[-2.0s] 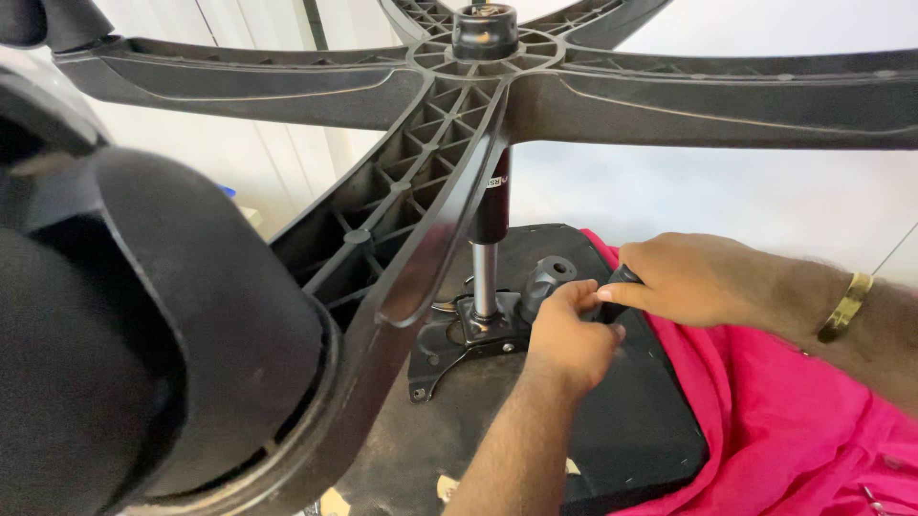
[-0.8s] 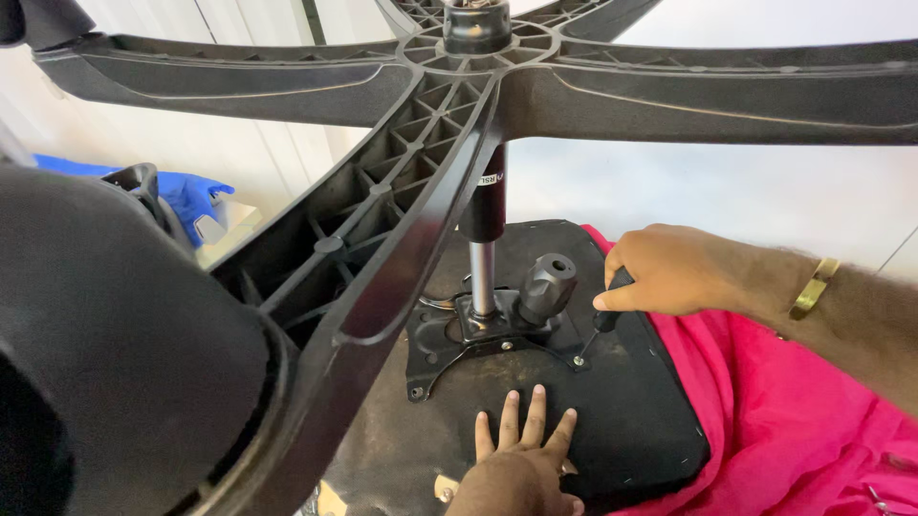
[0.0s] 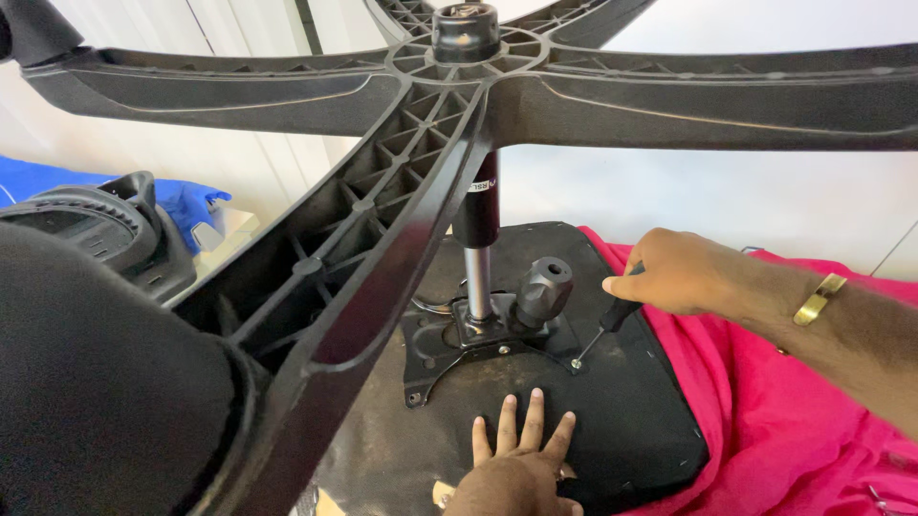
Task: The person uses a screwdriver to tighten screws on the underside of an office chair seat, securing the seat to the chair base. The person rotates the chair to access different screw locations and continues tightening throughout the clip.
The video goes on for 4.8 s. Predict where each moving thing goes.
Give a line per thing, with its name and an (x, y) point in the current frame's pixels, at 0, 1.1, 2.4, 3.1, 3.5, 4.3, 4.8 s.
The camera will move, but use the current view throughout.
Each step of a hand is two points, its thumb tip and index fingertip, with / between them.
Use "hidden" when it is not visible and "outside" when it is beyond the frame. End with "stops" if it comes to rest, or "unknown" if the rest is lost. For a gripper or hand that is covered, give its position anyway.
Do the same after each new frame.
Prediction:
black-handled screwdriver: (612, 318) outside (849, 461) (877, 450) (800, 402) (656, 418) (607, 428)
black office chair seat with wheeled base: (478, 254) (478, 254) (474, 248) (469, 271) (490, 240) (513, 249) (510, 255)
left hand: outside/(570, 419) (555, 502)/(551, 447) (353, 476)/(306, 502) (386, 489)/outside (426, 492)/outside (445, 506)/outside (385, 469)/(362, 492)
right hand: (610, 290)/(643, 292) (915, 461)/outside (851, 487)/(857, 484) (828, 477)/(836, 457) (777, 447)/(781, 433) (639, 476)/(646, 467) (574, 473)/(579, 468)

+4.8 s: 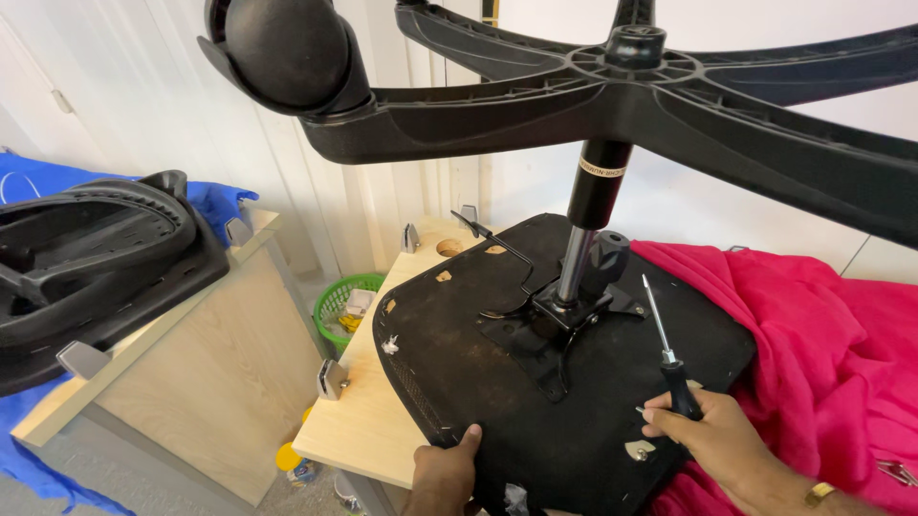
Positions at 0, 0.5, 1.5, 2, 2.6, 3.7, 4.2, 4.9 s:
black-handled screwdriver: (674, 373) (674, 367) (650, 362) (625, 352) (621, 363) (623, 368) stops
small silver screw: (641, 410) (644, 406) (615, 389) (591, 382) (588, 392) (596, 395) stops
left hand: (477, 426)/(447, 454) (494, 446)/(449, 478) (547, 447)/(566, 401) (562, 438)/(569, 395) (545, 424)/(547, 379) (550, 432)/(566, 389) (556, 443)/(578, 402) (542, 427)/(567, 388)
right hand: (651, 411)/(650, 410) (653, 405)/(652, 405) (624, 392)/(622, 392) (602, 391)/(600, 388) (598, 392)/(589, 394) (602, 400)/(593, 393) stops

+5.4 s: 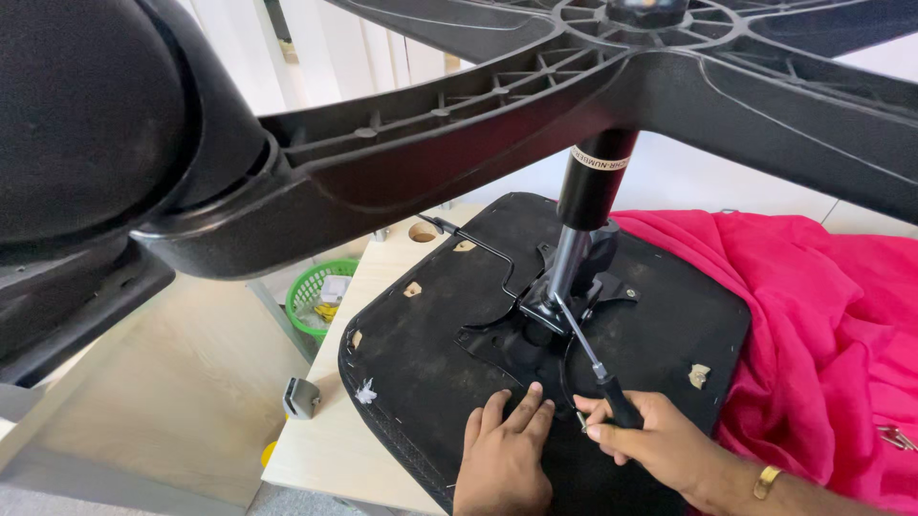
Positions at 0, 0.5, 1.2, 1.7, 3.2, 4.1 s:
black-handled screwdriver: (608, 386) (606, 379) (581, 379) (589, 376) (675, 392) (671, 385)
small silver screw: (582, 421) (574, 414) (560, 413) (564, 409) stops
left hand: (526, 451)/(545, 404) (525, 459)/(542, 405) (562, 431)/(557, 411) (560, 424)/(565, 414) (551, 414)/(560, 404) (555, 410)/(563, 406)
right hand: (589, 430)/(589, 438) (585, 418)/(583, 422) (570, 415)/(562, 414) (568, 408)/(570, 409) (684, 430)/(678, 405) (710, 418)/(698, 381)

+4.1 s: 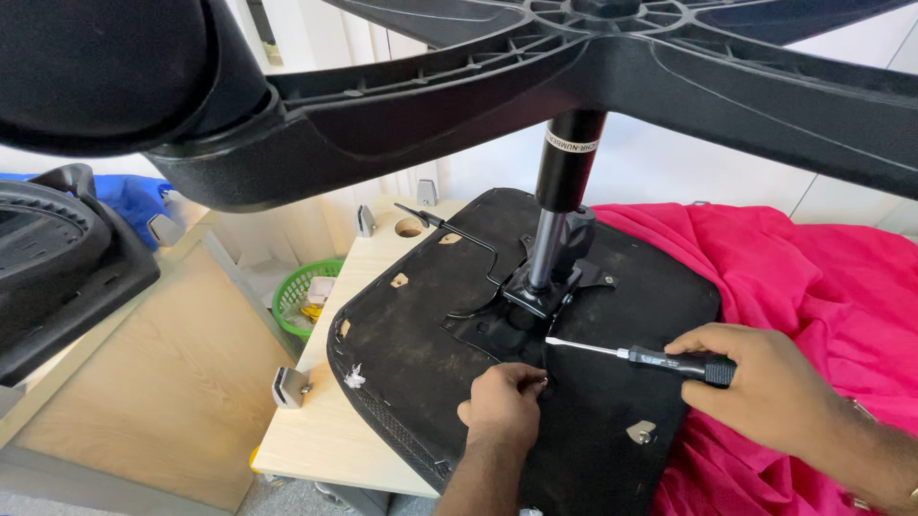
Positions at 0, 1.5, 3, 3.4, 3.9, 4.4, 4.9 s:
black-handled screwdriver: (645, 357) (614, 354) (573, 310) (576, 315) (574, 308) (575, 311) (581, 306)
left hand: (538, 385)/(546, 382) (539, 398)/(544, 394) (582, 343)/(557, 322) (592, 337)/(565, 319) (585, 335)/(566, 321) (587, 334)/(567, 320) (589, 330)/(571, 308)
right hand: (681, 385)/(671, 352) (629, 351)/(641, 340) (588, 277)/(567, 266) (585, 283)/(570, 270) (596, 292)/(581, 266) (601, 301)/(577, 273) (603, 302)/(571, 267)

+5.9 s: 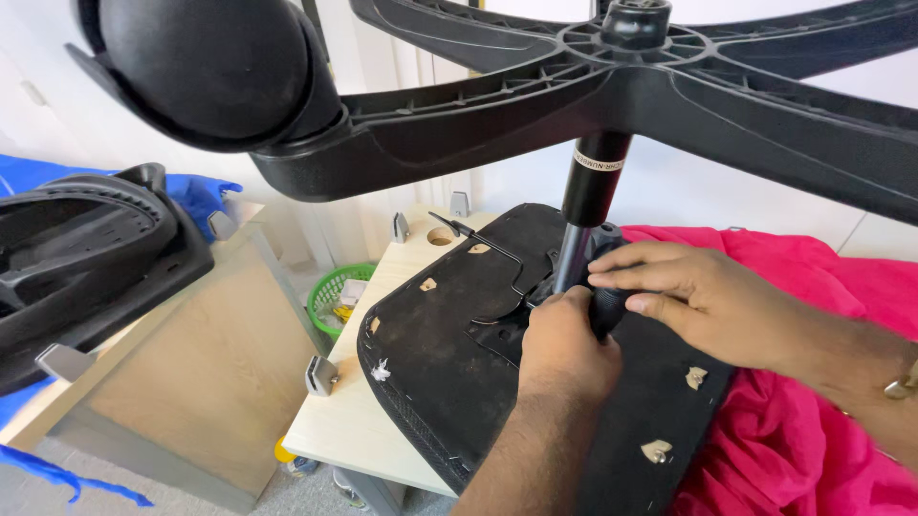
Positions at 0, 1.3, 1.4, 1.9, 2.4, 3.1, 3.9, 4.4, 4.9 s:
left hand: (605, 339)/(594, 311) (624, 364)/(593, 306) (619, 361)/(587, 300) (609, 362)/(585, 311) (618, 363)/(590, 315) (619, 360)/(588, 307) (622, 352)/(613, 304) (608, 350)/(595, 330) (605, 349)/(592, 320)
right hand: (629, 306)/(590, 285) (635, 335)/(604, 299) (637, 336)/(606, 298) (612, 333)/(580, 295) (617, 339)/(587, 305) (618, 336)/(593, 305) (632, 338)/(589, 305) (621, 332)/(583, 301) (611, 328)/(581, 289)

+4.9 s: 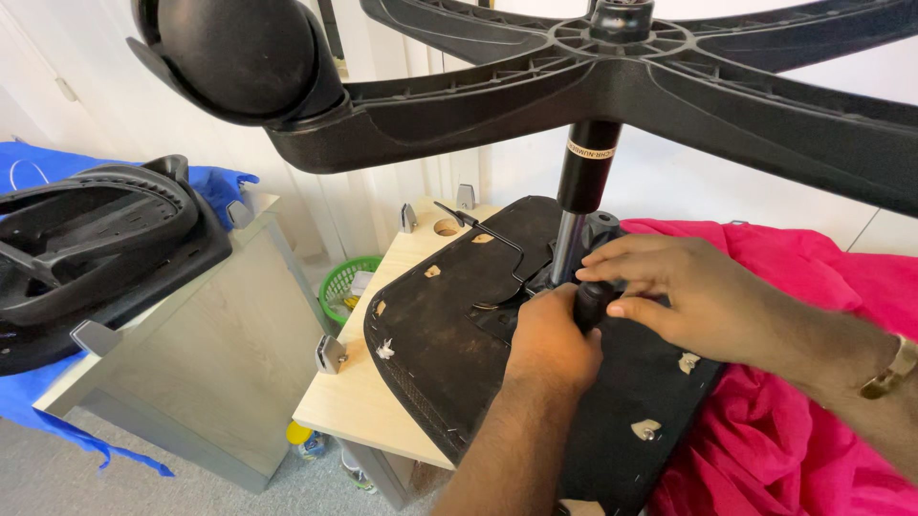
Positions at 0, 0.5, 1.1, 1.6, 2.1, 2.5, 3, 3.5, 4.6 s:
black-handled screwdriver: (588, 308) (592, 309) (594, 310) (596, 307) (584, 309) (585, 304) (606, 309) (616, 310) (616, 317)
left hand: (596, 334)/(585, 307) (610, 333)/(585, 300) (605, 332)/(597, 310) (604, 332)/(596, 304) (605, 338)/(589, 303) (617, 327)/(575, 283) (615, 326)/(595, 278) (616, 333)/(587, 282) (626, 333)/(597, 286)
right hand: (599, 312)/(573, 274) (604, 311)/(583, 277) (608, 305)/(581, 282) (603, 316)/(585, 283) (603, 311)/(578, 290) (604, 304)/(584, 283) (622, 307)/(592, 291) (637, 302)/(605, 279) (638, 308)/(614, 293)

